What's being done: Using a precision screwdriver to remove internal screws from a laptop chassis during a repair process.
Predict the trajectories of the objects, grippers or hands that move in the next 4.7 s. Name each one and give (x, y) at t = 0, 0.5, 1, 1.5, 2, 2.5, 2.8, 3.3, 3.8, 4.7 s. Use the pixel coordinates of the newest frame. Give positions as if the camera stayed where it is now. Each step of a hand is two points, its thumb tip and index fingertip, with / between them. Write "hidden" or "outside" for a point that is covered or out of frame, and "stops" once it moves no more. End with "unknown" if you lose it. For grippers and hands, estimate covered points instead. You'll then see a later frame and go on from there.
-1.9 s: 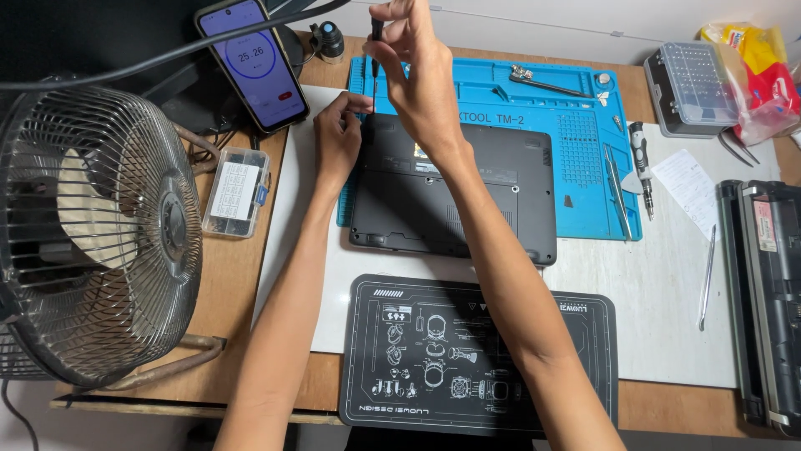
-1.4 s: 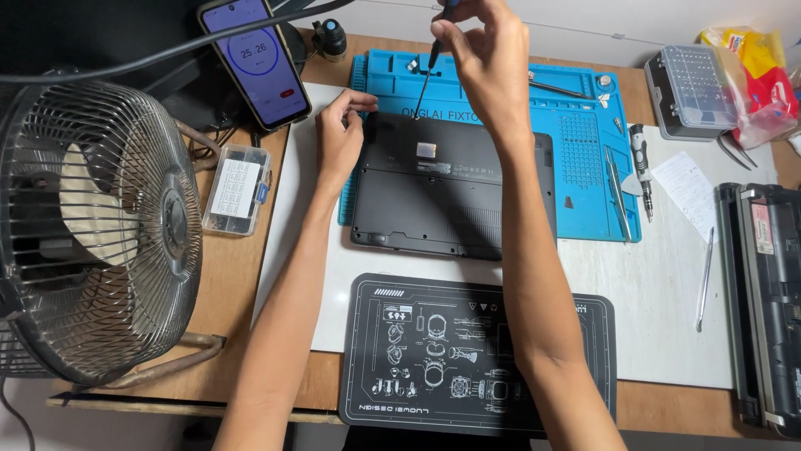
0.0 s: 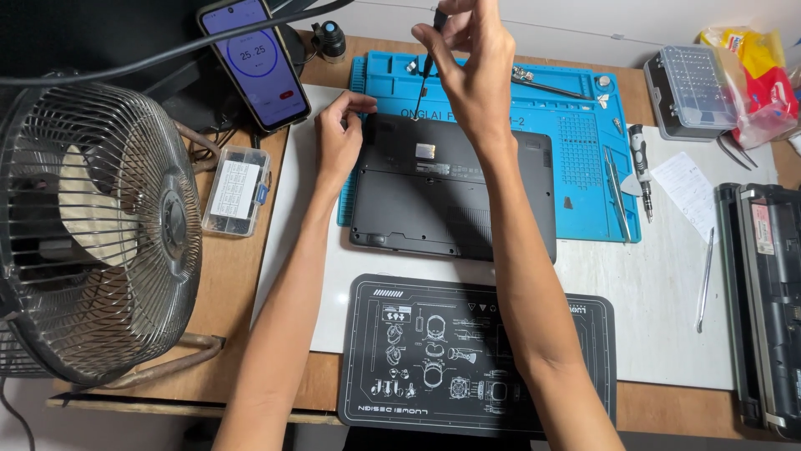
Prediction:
left hand: (349, 118)/(375, 106) (349, 117)/(375, 106) (351, 117)/(375, 107) (352, 117)/(374, 110) (353, 118)/(370, 117) (356, 117)/(375, 117) (365, 120)/(382, 122) (385, 122)/(390, 121) (393, 123)/(392, 116) (394, 119)/(392, 117)
right hand: (417, 31)/(443, 13) (419, 30)/(439, 21) (433, 24)/(441, 7) (421, 32)/(444, 12) (426, 32)/(443, 15) (416, 38)/(437, 11) (420, 34)/(441, 19) (422, 36)/(445, 14) (432, 33)/(443, 15) (432, 26)/outside

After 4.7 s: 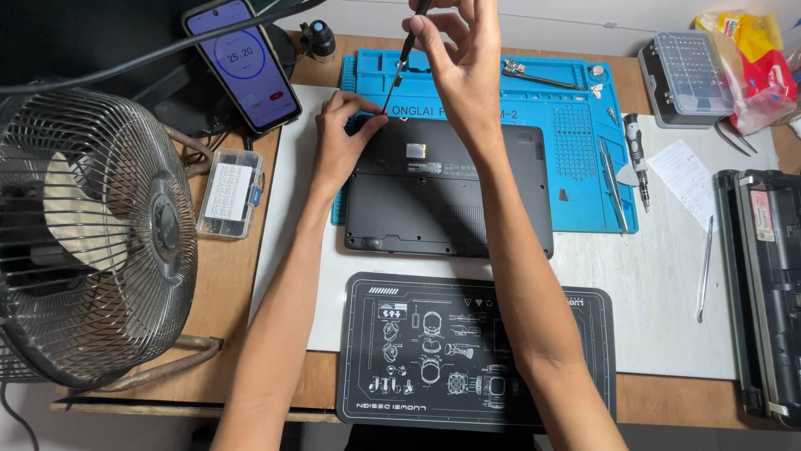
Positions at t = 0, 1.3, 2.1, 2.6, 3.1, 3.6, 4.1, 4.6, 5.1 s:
black precision screwdriver with blue cap: (407, 49) (439, 214) (444, 221) (446, 213) (436, 218) (428, 227) (380, 242) (334, 210) (333, 225)
left hand: (385, 116)/(382, 115) (367, 98)/(374, 108) stops
right hand: (413, 21)/outside (458, 216)/(483, 193) (434, 235)/(474, 213) (448, 223)/(471, 205) (440, 227)/(461, 208) (446, 233)/(478, 215) (394, 251)/(400, 241) (337, 220)/(354, 210) (317, 245)/(345, 217)

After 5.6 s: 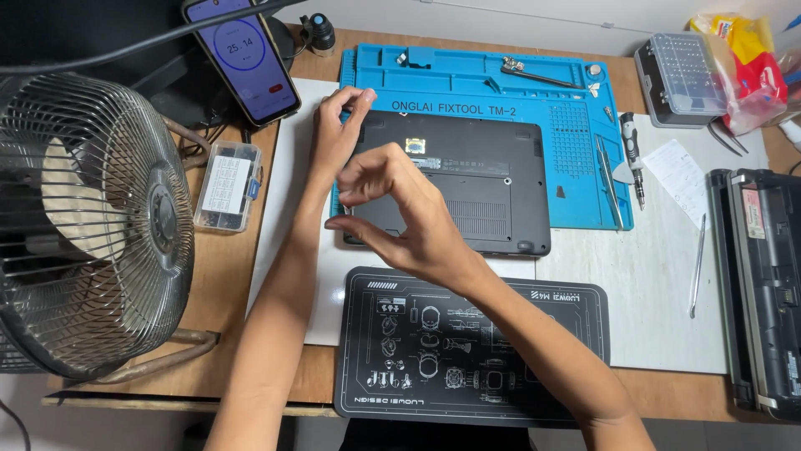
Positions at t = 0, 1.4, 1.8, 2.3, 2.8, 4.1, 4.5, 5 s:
black precision screwdriver with blue cap: (343, 207) (339, 207) (335, 209) (355, 184) (567, 69) (523, 71) (536, 67) (581, 132)
right hand: (332, 222)/(356, 201) (340, 215)/(334, 201) (334, 219)/(328, 196) (363, 191)/(362, 160) (613, 32)/outside (520, 53)/(557, 34) (554, 46)/(582, 36) (601, 113)/(644, 105)

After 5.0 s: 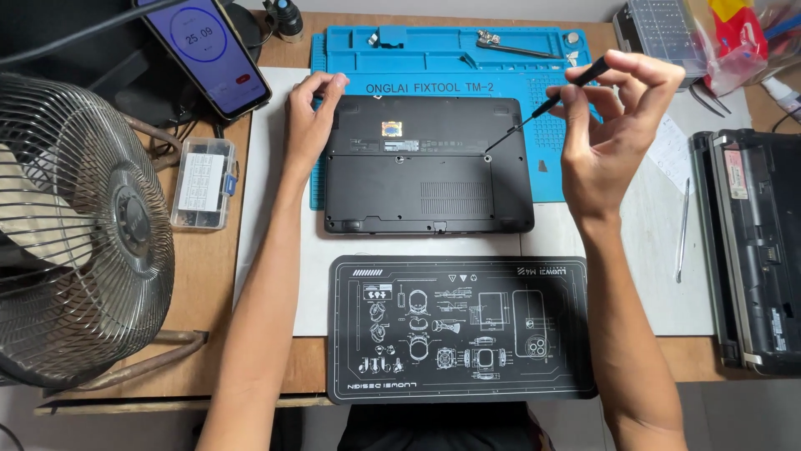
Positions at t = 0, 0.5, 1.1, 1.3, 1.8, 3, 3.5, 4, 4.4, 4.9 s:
black precision screwdriver with blue cap: (551, 101) (540, 118) (529, 111) (529, 112) (535, 112) (530, 114) (529, 115) (572, 104) (582, 103) (580, 119)
right hand: (570, 80)/(612, 68) (544, 99)/(590, 86) (543, 90)/(569, 75) (542, 94)/(574, 77) (540, 97)/(588, 71) (535, 98)/(569, 76) (534, 98)/(570, 69) (582, 81)/(594, 70) (597, 81)/(606, 70) (589, 115)/(620, 99)

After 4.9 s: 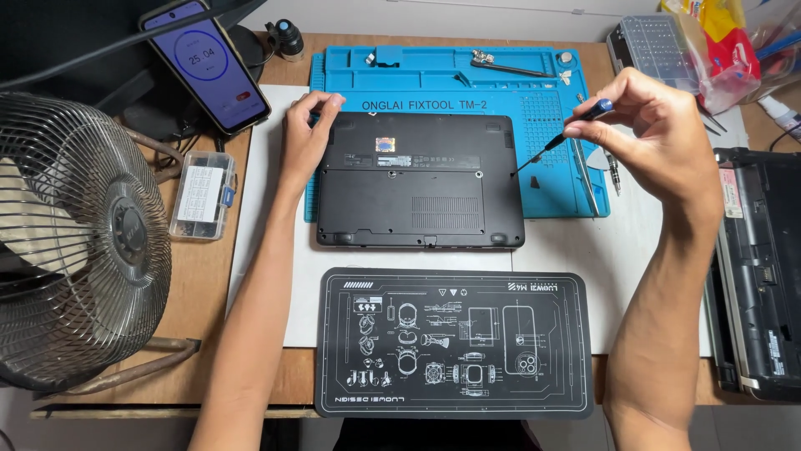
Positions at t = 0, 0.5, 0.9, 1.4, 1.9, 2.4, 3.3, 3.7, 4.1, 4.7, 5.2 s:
black precision screwdriver with blue cap: (559, 138) (559, 128) (560, 125) (558, 131) (559, 132) (560, 126) (550, 122) (557, 117) (563, 114) (514, 83) (416, 61)
left hand: (338, 98)/(347, 106) (338, 98)/(347, 107) (337, 99)/(346, 107) (337, 98)/(347, 107) (337, 98)/(346, 106) (336, 98)/(346, 107) (336, 97)/(345, 105) (337, 97)/(346, 106) (335, 97)/(346, 107) (354, 112)/(359, 111) (374, 136)/(372, 122)
right hand: (568, 135)/(598, 119) (574, 115)/(585, 100) (580, 108)/(581, 91) (570, 116)/(584, 97) (570, 114)/(582, 99) (577, 105)/(585, 82) (559, 107)/(569, 102) (578, 95)/(577, 74) (587, 92)/(586, 69) (545, 59)/(571, 48) (448, 35)/(467, 22)

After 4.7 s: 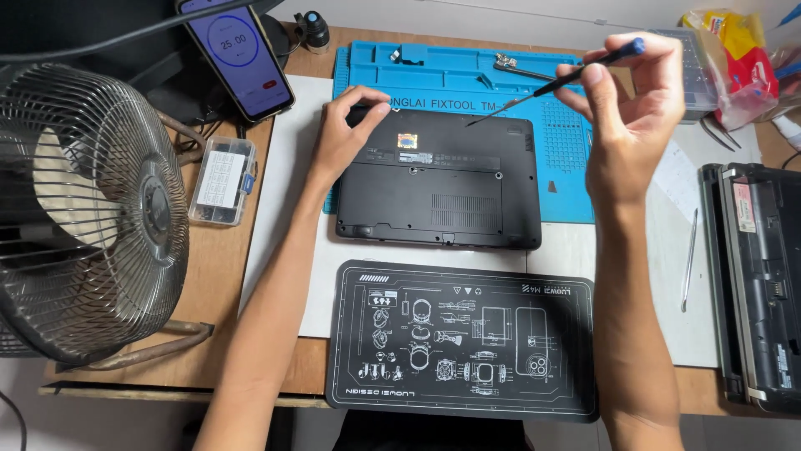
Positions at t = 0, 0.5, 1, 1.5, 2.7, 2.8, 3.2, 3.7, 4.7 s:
black precision screwdriver with blue cap: (556, 84) (464, 57) (461, 60) (462, 63) (359, 173) (341, 188) (331, 188) stops
left hand: (385, 106)/(389, 105) (403, 131)/(402, 117) (399, 125)/(398, 119) (395, 119)/(396, 120) (342, 76)/(373, 88) stops
right hand: (590, 63)/(617, 53) (500, 32)/(518, 21) (487, 39)/(505, 24) (484, 42)/(499, 26) (359, 183)/(360, 162) (342, 198)/(339, 183) (332, 199)/(328, 185) (329, 194)/(326, 174) (332, 191)/(328, 177)

